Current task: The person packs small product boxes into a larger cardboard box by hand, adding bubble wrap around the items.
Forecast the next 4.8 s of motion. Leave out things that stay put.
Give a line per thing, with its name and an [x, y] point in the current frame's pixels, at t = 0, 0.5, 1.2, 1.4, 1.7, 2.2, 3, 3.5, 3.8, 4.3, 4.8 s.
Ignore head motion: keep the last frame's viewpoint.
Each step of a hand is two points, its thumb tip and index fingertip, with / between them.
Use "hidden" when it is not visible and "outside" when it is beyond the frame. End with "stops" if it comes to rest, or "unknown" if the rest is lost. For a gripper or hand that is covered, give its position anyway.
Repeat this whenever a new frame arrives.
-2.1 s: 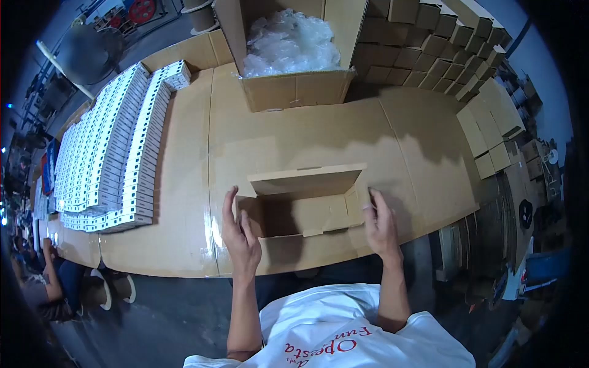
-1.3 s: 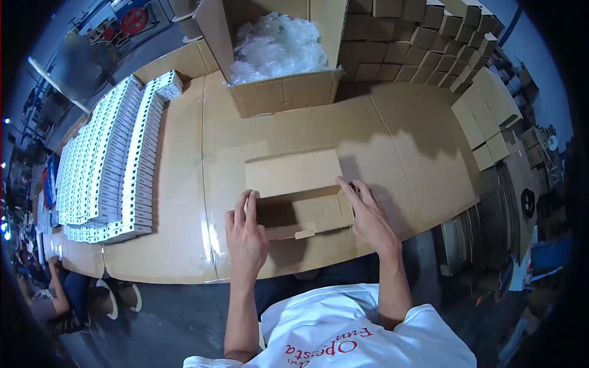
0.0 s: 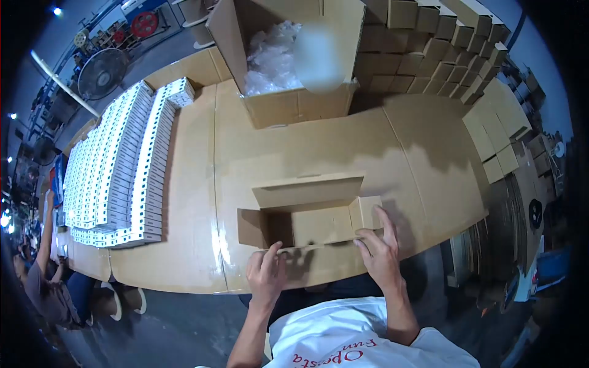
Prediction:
long open brown cardboard box: [309, 219] [301, 132] [300, 121] stops
small white product box with logo: hidden hidden hidden [172, 99] [171, 101] [246, 169] [330, 151] [345, 156] [341, 161] [315, 203] [322, 209]
clear plastic wrap bag: hidden hidden hidden hidden hidden hidden hidden [274, 14] [286, 38] [309, 223] [310, 238]
left hand: [280, 257]/[279, 246] [276, 151]/[275, 144] [185, 111]/[179, 100] [175, 101]/[174, 89] [176, 101]/[176, 95] [248, 193]/[237, 185] [287, 36]/[286, 22] [282, 18]/[268, 17] [280, 48]/[273, 46] [302, 217]/[297, 209] [287, 222]/[292, 228]
right hand: [359, 242]/[362, 232] [345, 141]/[347, 136] [307, 213]/[305, 184] [304, 212]/[298, 179] [295, 212]/[292, 182] [249, 168]/[260, 144] [341, 170]/[346, 142] [355, 176]/[354, 147] [352, 180]/[349, 159] [314, 225]/[318, 213] [324, 223]/[329, 220]

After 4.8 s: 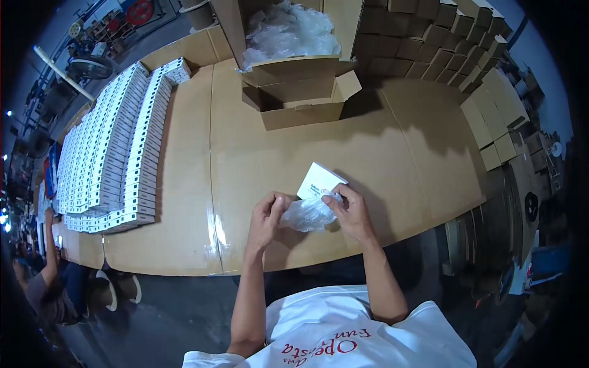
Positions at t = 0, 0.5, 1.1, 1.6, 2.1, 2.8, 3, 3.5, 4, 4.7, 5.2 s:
small white product box with logo: [321, 184] [323, 187] [333, 175] [322, 183] [321, 181] [320, 179] [340, 170] [319, 156] [317, 163] [328, 171] [326, 173]
clear plastic wrap bag: [308, 213] [313, 215] [297, 195] [306, 186] [305, 197] [306, 206] [301, 206] [305, 207] stops
left hand: [285, 196]/[290, 203] [301, 199]/[303, 202] [289, 187]/[288, 182] [301, 198]/[295, 195] [295, 194]/[286, 188] [317, 213]/[303, 194] [310, 213]/[298, 195] [314, 214]/[301, 193] stops
right hand: [323, 198]/[327, 196] [324, 197]/[325, 195] [326, 197]/[329, 184] [322, 192]/[324, 193] [328, 190]/[326, 192] [323, 196]/[321, 188] [346, 183]/[343, 167] [327, 172]/[346, 153] [325, 175]/[342, 164] [336, 178]/[348, 165] [338, 172]/[339, 156]

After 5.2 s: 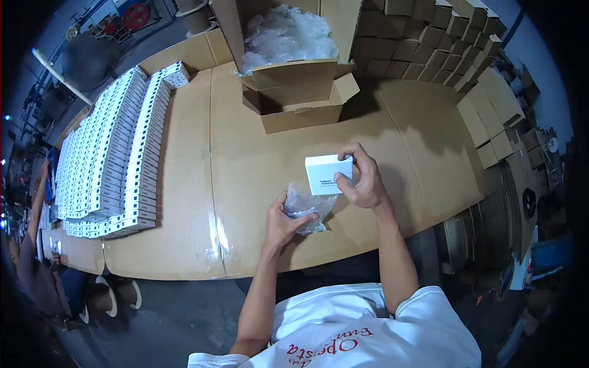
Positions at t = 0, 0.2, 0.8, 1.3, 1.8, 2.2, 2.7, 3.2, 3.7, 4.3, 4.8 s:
small white product box with logo: [329, 175] [322, 178] [308, 181] [304, 184] [296, 179] [301, 184] [296, 181] [299, 188] [306, 197] [307, 192] [309, 197]
clear plastic wrap bag: [309, 209] [309, 209] [306, 211] [302, 216] [299, 215] [303, 215] [303, 214] [306, 212] [306, 195] [306, 190] [305, 198]
left hand: [317, 217]/[303, 197] [318, 218]/[305, 198] [315, 217]/[299, 190] [288, 192]/[290, 188] [283, 189]/[286, 186] [288, 194]/[290, 189] [286, 194]/[282, 186] [286, 196]/[280, 190] [285, 189]/[282, 186] [274, 187]/[273, 183] [304, 204]/[301, 192]
right hand: [339, 173]/[341, 157] [331, 179]/[330, 162] [315, 176]/[322, 162] [317, 191]/[327, 169] [316, 201]/[318, 193] [319, 185]/[322, 175] [312, 199]/[317, 191] [315, 199]/[314, 192] [324, 192]/[319, 184] [323, 195]/[328, 166] [317, 203]/[315, 189]

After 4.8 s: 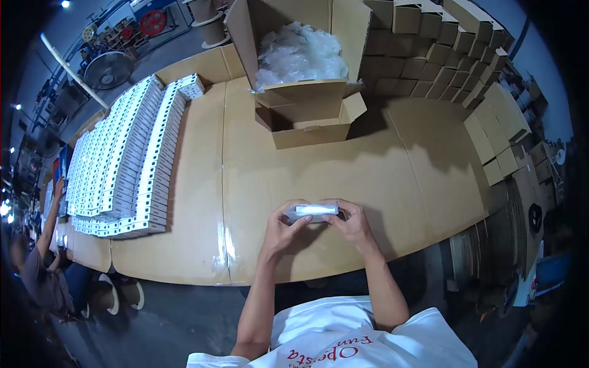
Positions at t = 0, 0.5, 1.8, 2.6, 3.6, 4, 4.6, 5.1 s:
small white product box with logo: [315, 212] [314, 214] [321, 210] [344, 121] [346, 107] [346, 108] [344, 103] [340, 105]
clear plastic wrap bag: [310, 213] [311, 215] [320, 211] [343, 118] [346, 105] [346, 105] [342, 100] [340, 103]
small white product box with logo: hidden hidden hidden hidden [189, 85] [185, 87] [193, 106] [232, 102]
left hand: [309, 218]/[307, 207] [304, 219]/[303, 215] [312, 217]/[314, 204] [234, 175]/[229, 165] [197, 90]/[194, 81] [189, 90]/[189, 84] [190, 118]/[183, 113] [270, 117]/[242, 111]
right hand: [322, 218]/[320, 204] [327, 219]/[323, 211] [328, 215]/[326, 199] [351, 137]/[359, 130] [351, 121]/[355, 109] [353, 120]/[355, 108] [349, 114]/[350, 101] [342, 114]/[344, 103]

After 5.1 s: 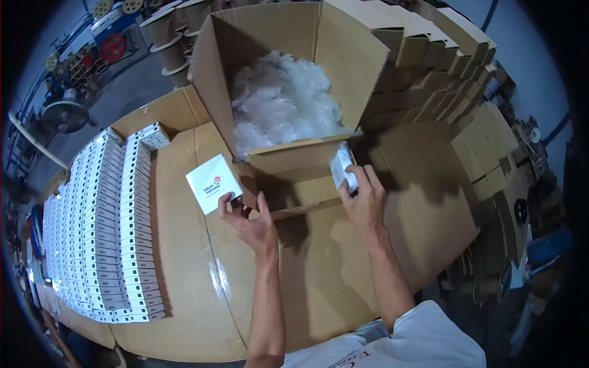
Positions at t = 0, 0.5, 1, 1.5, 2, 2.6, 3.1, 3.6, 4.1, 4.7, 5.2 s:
small white product box with logo: [214, 183] [218, 183] [203, 211] [339, 274] [366, 254] [371, 249] [359, 236] [341, 271] [342, 267] [332, 266] [337, 266]
clear plastic wrap bag: hidden hidden hidden hidden hidden [302, 57] [299, 183] [328, 290] [326, 288] [326, 283] [325, 284]
left hand: [263, 196]/[228, 193] [259, 197]/[234, 193] [261, 224]/[221, 223] [344, 297]/[335, 288] [302, 112]/[299, 103] [290, 52]/[282, 51] [297, 209]/[283, 189] [327, 296]/[325, 281] [311, 282]/[308, 286] [310, 279]/[313, 283] [310, 279]/[313, 275]
right hand: [348, 183]/[351, 172] [340, 181]/[345, 179] [346, 220]/[356, 191] [350, 278]/[349, 250] [380, 251]/[373, 239] [373, 245]/[368, 227] [363, 248]/[354, 239] [336, 288]/[341, 279] [344, 279]/[344, 267] [333, 276]/[336, 273] [344, 267]/[337, 268]

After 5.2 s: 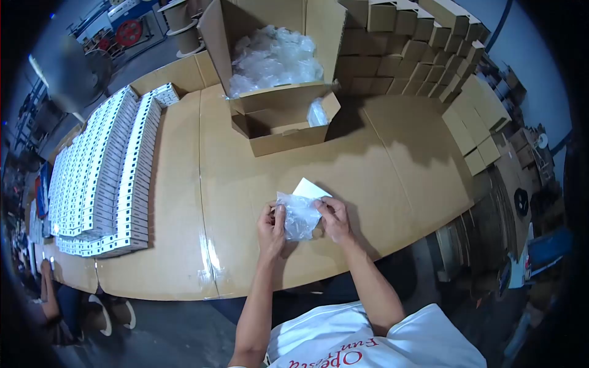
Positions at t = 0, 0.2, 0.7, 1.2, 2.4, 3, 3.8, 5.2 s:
small white product box with logo: [310, 200] [312, 196] [309, 203] [320, 211] [289, 184] [304, 188] [293, 194] [278, 197]
left hand: [282, 206]/[286, 205] [286, 208]/[288, 206] [268, 206]/[268, 202] [276, 217]/[276, 214] [302, 229]/[284, 210] [302, 230]/[286, 210] [303, 232]/[289, 211] [269, 208]/[275, 206]
right hand: [317, 201]/[312, 204] [323, 194]/[320, 199] [315, 208]/[315, 215] [328, 204]/[322, 210] [295, 193]/[311, 175] [316, 192]/[331, 183] [299, 194]/[296, 177] [309, 198]/[310, 198]

